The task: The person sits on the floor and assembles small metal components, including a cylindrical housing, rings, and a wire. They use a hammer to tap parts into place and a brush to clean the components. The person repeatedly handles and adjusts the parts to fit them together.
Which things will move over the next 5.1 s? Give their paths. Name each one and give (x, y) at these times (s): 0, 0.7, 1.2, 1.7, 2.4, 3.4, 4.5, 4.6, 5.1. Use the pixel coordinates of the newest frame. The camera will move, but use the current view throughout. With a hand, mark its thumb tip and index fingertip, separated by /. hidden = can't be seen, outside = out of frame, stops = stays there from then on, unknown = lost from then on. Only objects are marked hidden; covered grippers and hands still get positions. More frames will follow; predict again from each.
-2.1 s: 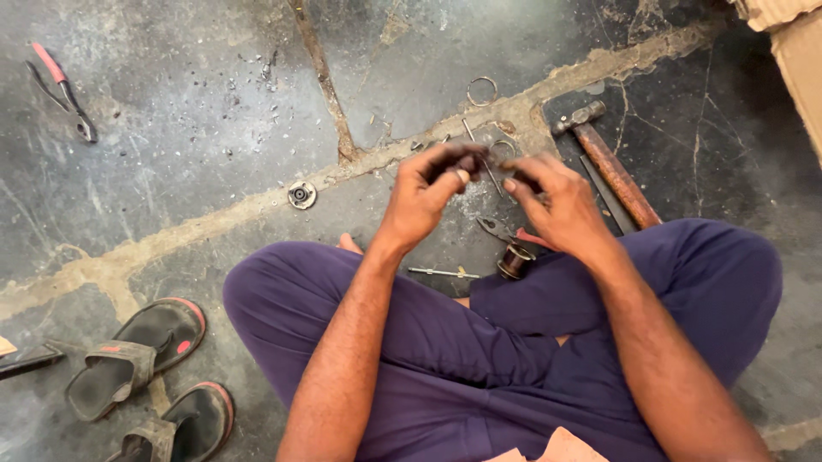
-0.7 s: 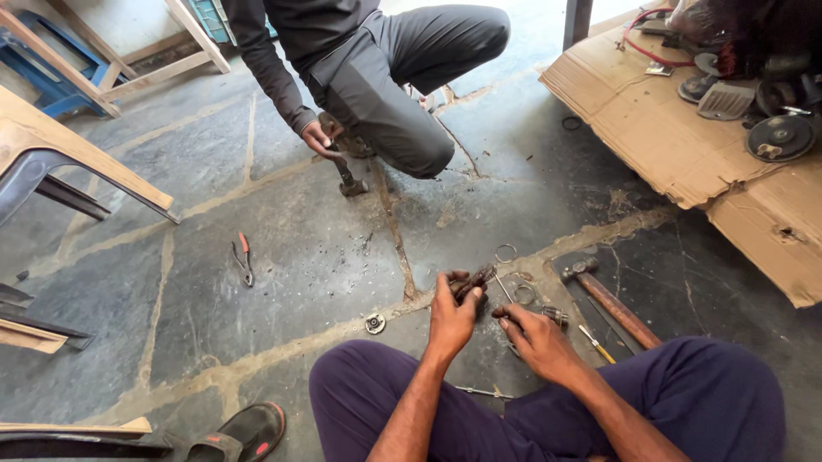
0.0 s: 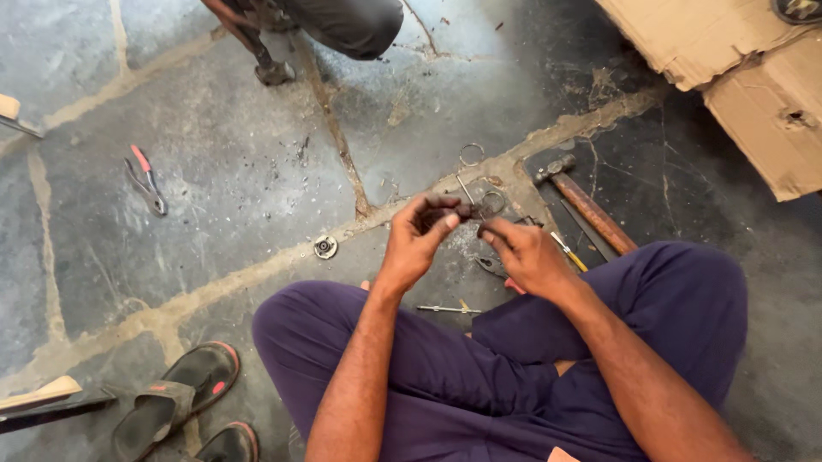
dark copper wire bundle: (456, 212) (459, 211) (486, 254) (470, 237) (461, 221) (484, 255) (459, 213) (465, 224) (477, 234)
small metal coil spool: hidden hidden (478, 221) (485, 224) hidden (493, 241) (479, 237) stops
left hand: (459, 221)/(459, 202) (451, 218)/(456, 203) (474, 254)/(481, 239) (464, 243)/(467, 229) (454, 228)/(456, 214) (477, 260)/(482, 246) (451, 217)/(451, 203) (456, 228)/(457, 214) (465, 237)/(469, 223)
right hand: (489, 237)/(487, 229) (485, 237)/(486, 230) (504, 235)/(498, 223) (496, 251)/(498, 242) (483, 251)/(481, 240) (506, 237)/(503, 229) (477, 265)/(469, 253) (484, 257)/(480, 248) (486, 249)/(482, 240)

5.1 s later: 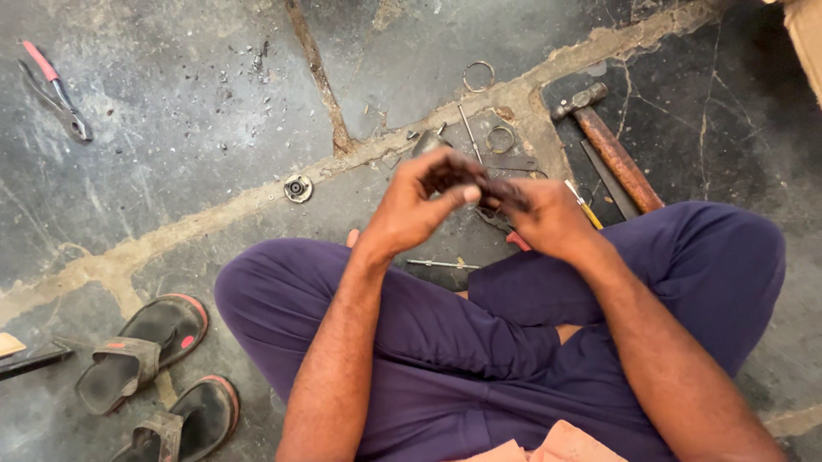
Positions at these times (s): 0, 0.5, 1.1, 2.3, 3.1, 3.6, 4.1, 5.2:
dark copper wire bundle: (488, 187) (497, 221) (483, 200) (466, 164) (485, 199) (475, 166) (462, 165) (475, 178)
small metal coil spool: (492, 194) (493, 197) (505, 196) hidden hidden hidden (473, 189) hidden
left hand: (476, 194)/(481, 177) (483, 220)/(488, 203) (476, 204)/(477, 187) (457, 172)/(460, 148) (474, 201)/(478, 185) (466, 178)/(478, 151) (470, 175)/(464, 153) (475, 185)/(475, 160)
right hand: (496, 203)/(491, 191) (516, 197)/(509, 183) (521, 197)/(514, 186) (487, 211)/(484, 200) (525, 182)/(521, 173) (500, 191)/(495, 178) (494, 204)/(492, 194) (501, 197)/(494, 187)

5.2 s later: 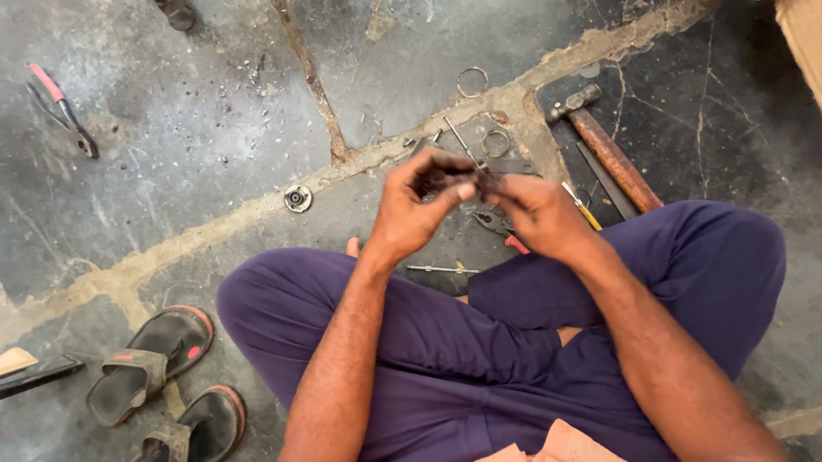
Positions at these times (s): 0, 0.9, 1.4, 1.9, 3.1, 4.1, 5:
dark copper wire bundle: (470, 182) (473, 190) (469, 189) (483, 197) (486, 187) (484, 186) (483, 196)
left hand: (470, 189)/(469, 165) (481, 193)/(487, 177) (485, 189)/(484, 174) (491, 205)/(495, 186) (483, 186)/(485, 178) (472, 179)/(484, 185) (476, 180)/(487, 184)
right hand: (497, 201)/(491, 190) (514, 209)/(503, 176) (504, 197)/(496, 172) (511, 197)/(509, 187) (517, 192)/(510, 171) (502, 183)/(489, 175) (493, 184)/(491, 179)

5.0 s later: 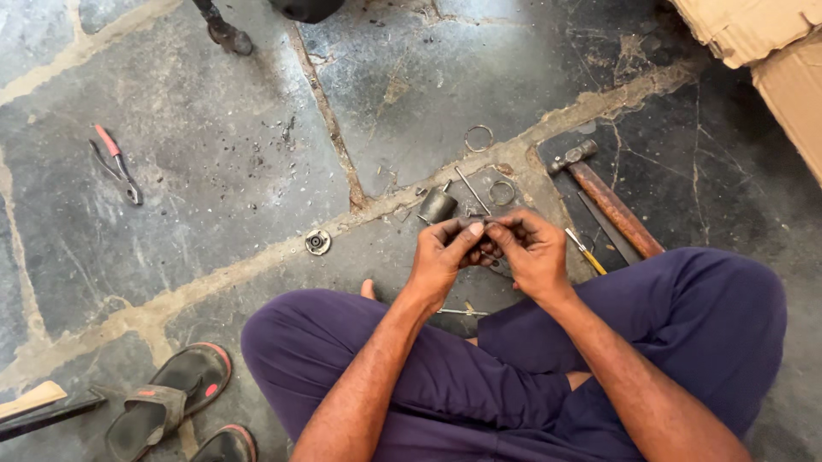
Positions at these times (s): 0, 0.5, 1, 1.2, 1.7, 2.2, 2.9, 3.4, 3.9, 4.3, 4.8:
dark copper wire bundle: (484, 241) (480, 241) (479, 245) (480, 249) (455, 206) (462, 223) (452, 215) (461, 214) (477, 229) (469, 233) (458, 234)
small metal coil spool: hidden hidden (483, 219) (485, 221) (490, 225) (490, 230) (481, 228) (489, 235) (474, 214) (450, 225) (417, 241)
left hand: (476, 226)/(488, 230) (472, 225)/(480, 235) (480, 233)/(486, 237) (487, 233)/(492, 239) (459, 218)/(455, 203) (472, 237)/(475, 212) (457, 226)/(448, 205) (460, 225)/(454, 196) (474, 244)/(467, 194) (472, 246)/(469, 228) (447, 212)/(442, 204)
right hand: (493, 231)/(492, 226) (503, 249)/(490, 217) (503, 256)/(495, 234) (507, 257)/(498, 229) (496, 258)/(492, 244) (486, 259)/(487, 250) (469, 278)/(470, 265) (471, 271)/(469, 257) (503, 248)/(489, 235) (504, 254)/(500, 242) (470, 290)/(460, 267)

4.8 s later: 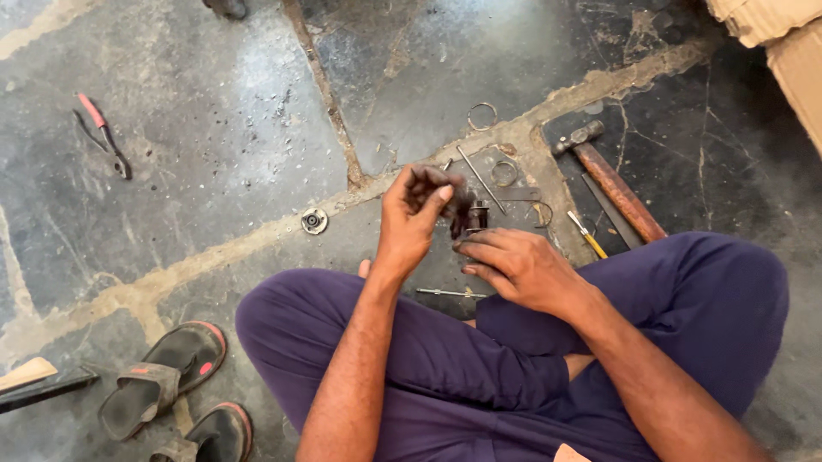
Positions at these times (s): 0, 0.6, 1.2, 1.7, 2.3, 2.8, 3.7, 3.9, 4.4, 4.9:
dark copper wire bundle: (460, 213) (462, 259) (524, 221) (539, 184) (537, 181) (488, 215) (485, 227) (482, 215) (492, 200) (527, 181)
left hand: (449, 190)/(443, 182) (451, 195)/(446, 188) (492, 216)/(503, 197) (506, 231)/(506, 219) (501, 227)/(502, 215) (480, 216)/(480, 206) (487, 223)/(497, 203) (479, 215)/(493, 195) (466, 203)/(475, 180) (497, 229)/(496, 220)
right hand: (472, 270)/(462, 247) (488, 259)/(486, 240) (526, 232)/(518, 196) (542, 182)/(558, 163) (541, 190)/(545, 178) (549, 200)/(541, 187) (480, 233)/(489, 205) (476, 231)/(476, 205) (498, 224)/(492, 215) (529, 207)/(540, 185)

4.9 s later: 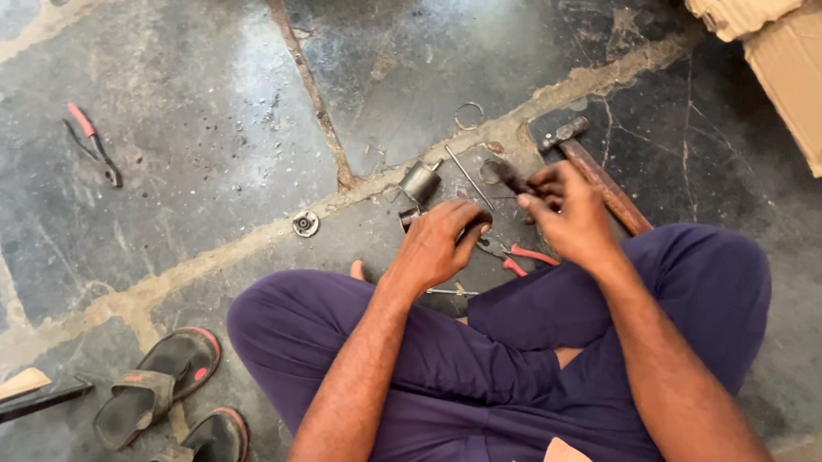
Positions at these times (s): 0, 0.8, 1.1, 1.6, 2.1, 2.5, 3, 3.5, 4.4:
dark copper wire bundle: (514, 180) (508, 221) (488, 266) (476, 271) (475, 266) (467, 263) (502, 201) (518, 165) (573, 138)
left hand: (485, 228)/(484, 219) (470, 223)/(477, 214) (464, 218)/(472, 210) (461, 217)/(469, 210) (455, 210)/(463, 202) (458, 207)/(465, 199) (467, 216)/(474, 205) (469, 221)/(477, 211) (486, 219)/(493, 222)
right hand: (517, 205)/(526, 183) (522, 230)/(508, 216) (505, 265)/(491, 249) (497, 272)/(484, 258) (495, 265)/(481, 248) (497, 259)/(486, 244) (514, 219)/(508, 201) (521, 195)/(525, 175) (579, 162)/(575, 148)

